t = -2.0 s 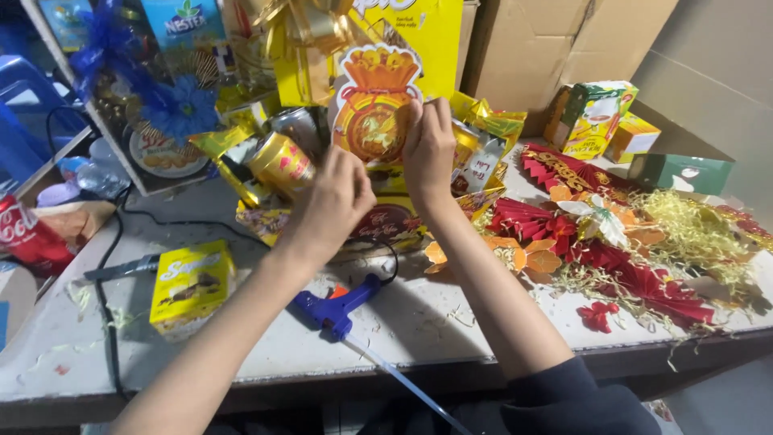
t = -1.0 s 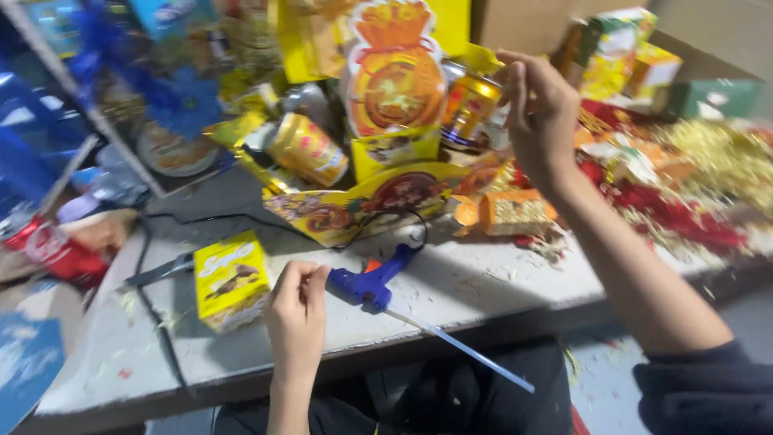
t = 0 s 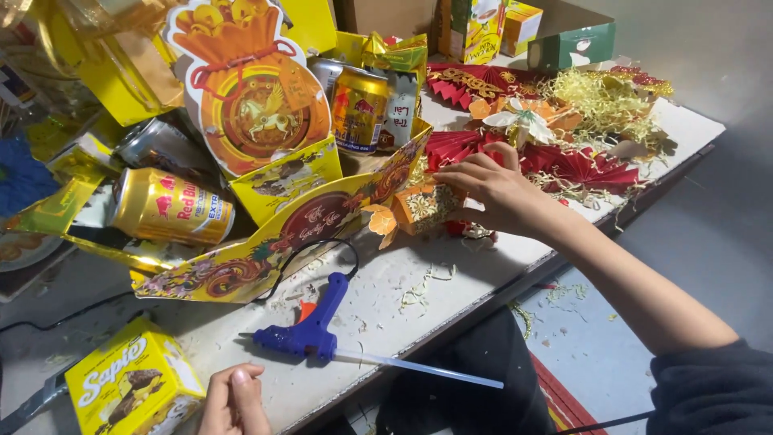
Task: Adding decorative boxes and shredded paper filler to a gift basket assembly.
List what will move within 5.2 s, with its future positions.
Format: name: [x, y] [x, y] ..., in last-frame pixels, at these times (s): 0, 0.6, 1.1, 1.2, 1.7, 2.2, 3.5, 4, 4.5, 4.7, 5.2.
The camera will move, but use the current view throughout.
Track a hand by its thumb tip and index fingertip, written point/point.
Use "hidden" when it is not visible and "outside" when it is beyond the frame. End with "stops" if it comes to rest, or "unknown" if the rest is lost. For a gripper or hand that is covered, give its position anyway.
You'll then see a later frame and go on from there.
small red artificial flower: [457, 226] [457, 226] [525, 157] [516, 139] [420, 210] [397, 255] [420, 283] [293, 352] [345, 364] [334, 340] [338, 352]
brown artificial twig with buds: [478, 234] [492, 228] [561, 142] [558, 128] [442, 183] [419, 207] [449, 194] [425, 281] hidden hidden hidden
left hand: [240, 377]/[258, 375] [245, 373]/[263, 374] [247, 371]/[264, 371] [246, 371]/[264, 372] [360, 312]/[340, 286] [383, 246]/[379, 239] [421, 279]/[421, 278] [301, 363]/[289, 350] [357, 368]/[356, 364] [331, 372]/[327, 344] [357, 349]/[336, 322]
right hand: [450, 218]/[433, 177] [502, 234]/[496, 224] [578, 140]/[575, 133] [583, 131]/[585, 115] [450, 188]/[445, 162] [440, 214]/[436, 190] [463, 186]/[462, 168] [420, 283]/[411, 268] [362, 352]/[348, 336] [355, 340]/[335, 308] [358, 332]/[353, 333]

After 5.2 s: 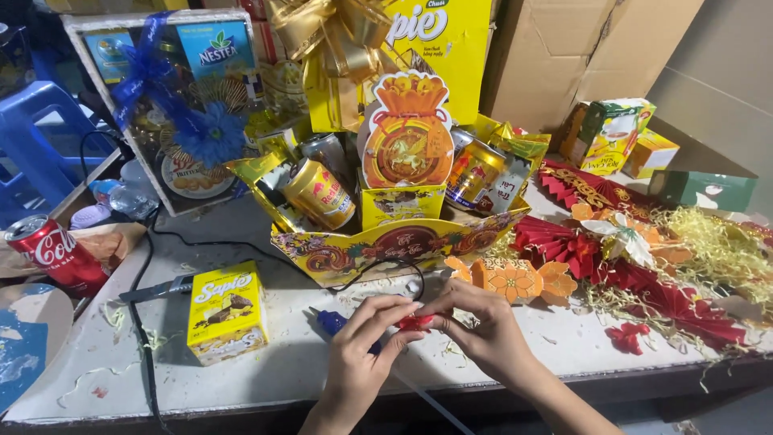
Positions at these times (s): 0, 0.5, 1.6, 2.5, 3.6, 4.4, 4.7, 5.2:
small red artificial flower: [414, 323] [417, 320] [414, 318] [484, 167] [532, 331] [520, 330] stops
bunch of pale yellow shredded paper: [717, 251] [717, 251] [717, 251] [717, 251] [717, 251] [732, 229] [730, 232] [753, 229]
left hand: [421, 337]/[417, 305] [409, 327]/[411, 315] [404, 329]/[402, 318] [343, 310]/[346, 286] [321, 330]/[329, 305] [312, 312]/[315, 292] [310, 313]/[313, 293] [310, 317]/[316, 299]
right hand: [425, 326]/[422, 323] [434, 320]/[426, 313] [418, 331]/[424, 311] [499, 164]/[495, 155] [555, 308]/[544, 303] [709, 249]/[710, 210] [716, 236]/[708, 236] outside/[767, 188]

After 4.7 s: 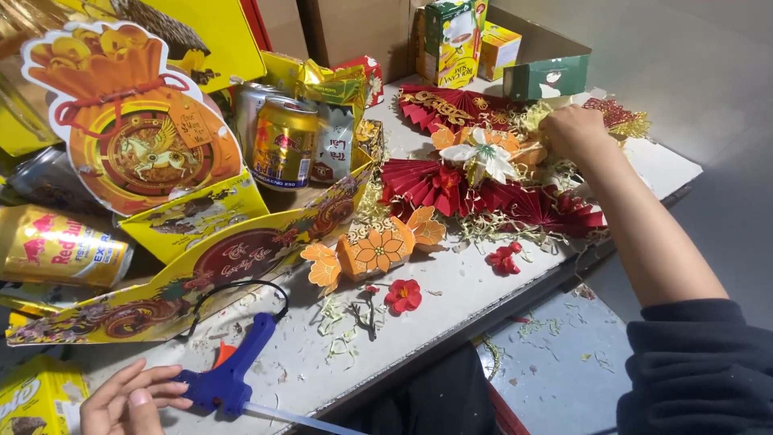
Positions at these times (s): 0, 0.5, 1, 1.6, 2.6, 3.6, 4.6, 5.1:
bunch of pale yellow shredded paper: [558, 130] [573, 126] [562, 137] [552, 140] outside outside outside outside
left hand: [141, 391]/[141, 361] [151, 390]/[156, 362] [137, 397]/[135, 374] [119, 400]/[122, 376] [136, 401]/[141, 373] [101, 391]/[123, 356] [86, 412]/[106, 390] [71, 413]/[101, 389]
right hand: [552, 133]/[547, 134] [592, 87]/[581, 74] [570, 121]/[556, 110] [548, 133]/[557, 124] outside [85, 394]/outside [319, 151]/[309, 146] [364, 200]/[312, 169]

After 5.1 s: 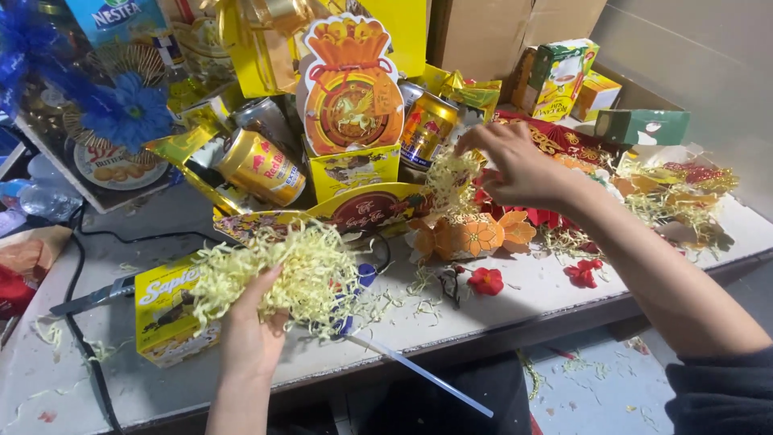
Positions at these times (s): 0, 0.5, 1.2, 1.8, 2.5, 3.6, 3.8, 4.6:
bunch of pale yellow shredded paper: [280, 278] [277, 293] [255, 346] [260, 348] [282, 340] [280, 362] [281, 366] [326, 249]
left hand: [271, 275]/[279, 269] [262, 298]/[274, 290] [235, 349]/[246, 337] [234, 355]/[246, 340] [264, 340]/[273, 330] [275, 366]/[279, 333] [269, 371]/[277, 344] [303, 276]/[289, 251]
right hand: [500, 177]/[462, 145] [475, 173]/[452, 164] [510, 173]/[488, 160] [454, 194]/[418, 180] [453, 201]/[468, 205] [478, 152]/[477, 143] [484, 165]/[474, 162] [454, 230]/[439, 219]

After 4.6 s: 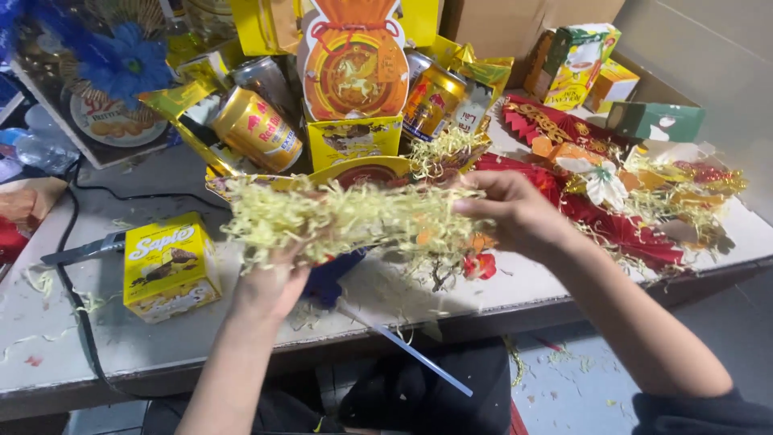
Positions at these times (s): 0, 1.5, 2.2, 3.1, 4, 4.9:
bunch of pale yellow shredded paper: [326, 221] [220, 317] [278, 396] stops
left hand: [302, 248]/[289, 222] [203, 354]/[200, 299] [127, 420]/[100, 311] [381, 180]/[409, 156] [403, 187]/[423, 158] [358, 208]/[377, 169]
right hand: [457, 206]/[443, 194] [490, 80]/[494, 41] [384, 174]/[416, 156] [457, 183]/[428, 168] [493, 170]/[463, 151] [446, 172]/[421, 146]

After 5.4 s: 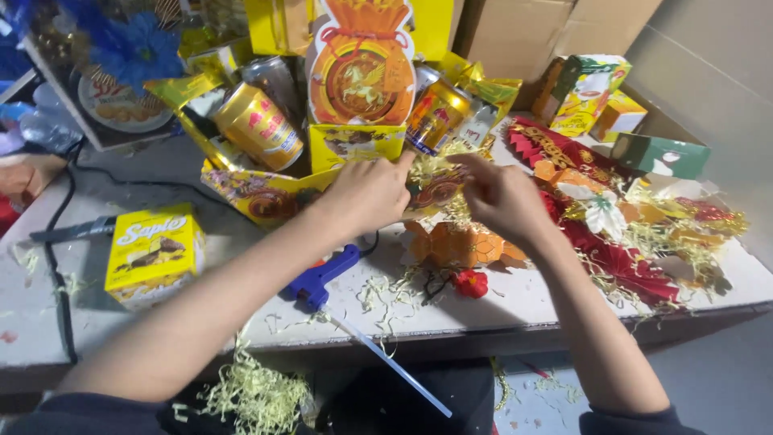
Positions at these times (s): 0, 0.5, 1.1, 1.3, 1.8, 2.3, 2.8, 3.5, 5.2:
bunch of pale yellow shredded paper: [256, 396] [256, 396] [256, 396] [256, 396] [256, 396] [319, 388] [333, 400] [371, 272] [334, 237]
blue hot glue gun: [318, 279] [311, 270] [349, 255] [365, 245] [151, 210] [161, 232] stops
left hand: [399, 186]/[406, 158] [212, 268]/[215, 233] [252, 291]/[254, 287] [243, 297]/[249, 288] [224, 397]/[233, 377] [332, 403]/[307, 370] [341, 407]/[342, 390] [393, 264]/[366, 218] unknown
right hand: [472, 189]/[451, 162] [346, 263]/[322, 253] [355, 241]/[349, 231] [384, 233]/[357, 217] [165, 228]/[153, 205] [155, 280]/[147, 255] [351, 369]/[333, 360] [389, 288]/[396, 248] [447, 26]/[434, 21]

